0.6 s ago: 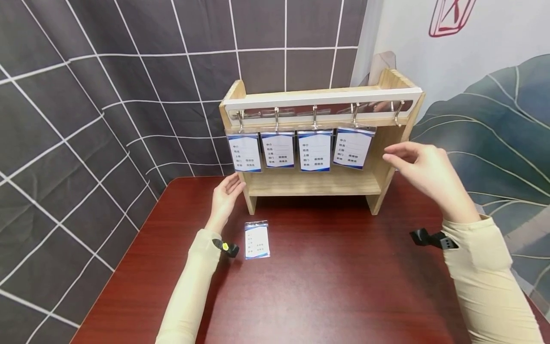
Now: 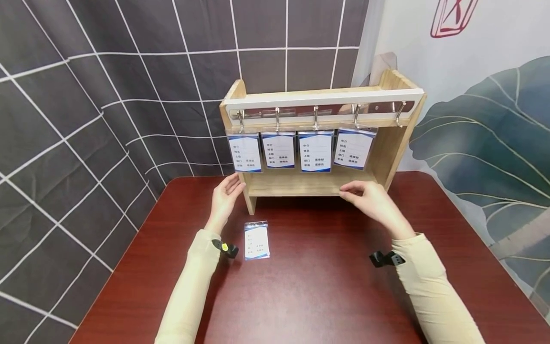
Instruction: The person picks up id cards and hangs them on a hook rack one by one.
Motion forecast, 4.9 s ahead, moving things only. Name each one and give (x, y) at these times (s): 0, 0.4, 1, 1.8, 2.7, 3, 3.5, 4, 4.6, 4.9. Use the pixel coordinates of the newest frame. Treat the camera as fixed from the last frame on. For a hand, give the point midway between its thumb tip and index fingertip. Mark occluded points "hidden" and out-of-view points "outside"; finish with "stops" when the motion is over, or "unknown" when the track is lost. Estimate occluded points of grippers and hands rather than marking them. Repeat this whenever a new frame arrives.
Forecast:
blue and white ID card: (256, 241) (256, 241) (256, 241) (256, 241) (256, 240) (257, 240) (261, 243) (272, 244) (283, 245) (290, 248)
right hand: (345, 192) (317, 202) (294, 212) (273, 220) (263, 225) (262, 226) (266, 231) (275, 232) (286, 232) (293, 235)

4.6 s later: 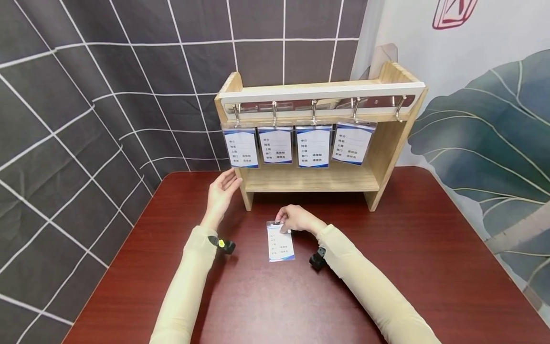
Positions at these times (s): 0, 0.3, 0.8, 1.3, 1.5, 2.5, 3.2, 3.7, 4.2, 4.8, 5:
blue and white ID card: (280, 242) (287, 244) (291, 250) (292, 241) (293, 237) (317, 210) (376, 170) (390, 151) stops
right hand: (283, 229) (291, 231) (293, 235) (293, 225) (294, 222) (322, 189) (393, 144) (410, 125) (412, 120) stops

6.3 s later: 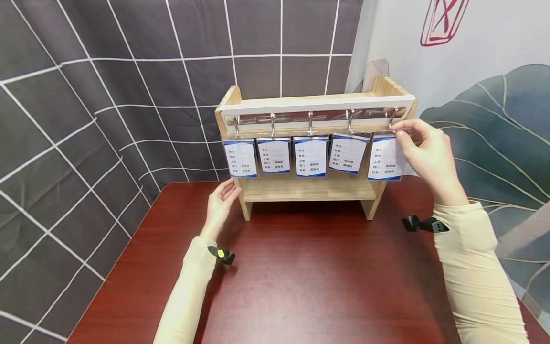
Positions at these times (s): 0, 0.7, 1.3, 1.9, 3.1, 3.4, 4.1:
right hand: (402, 128) (403, 127) (402, 127) (402, 127) (400, 125) (405, 123) (426, 147)

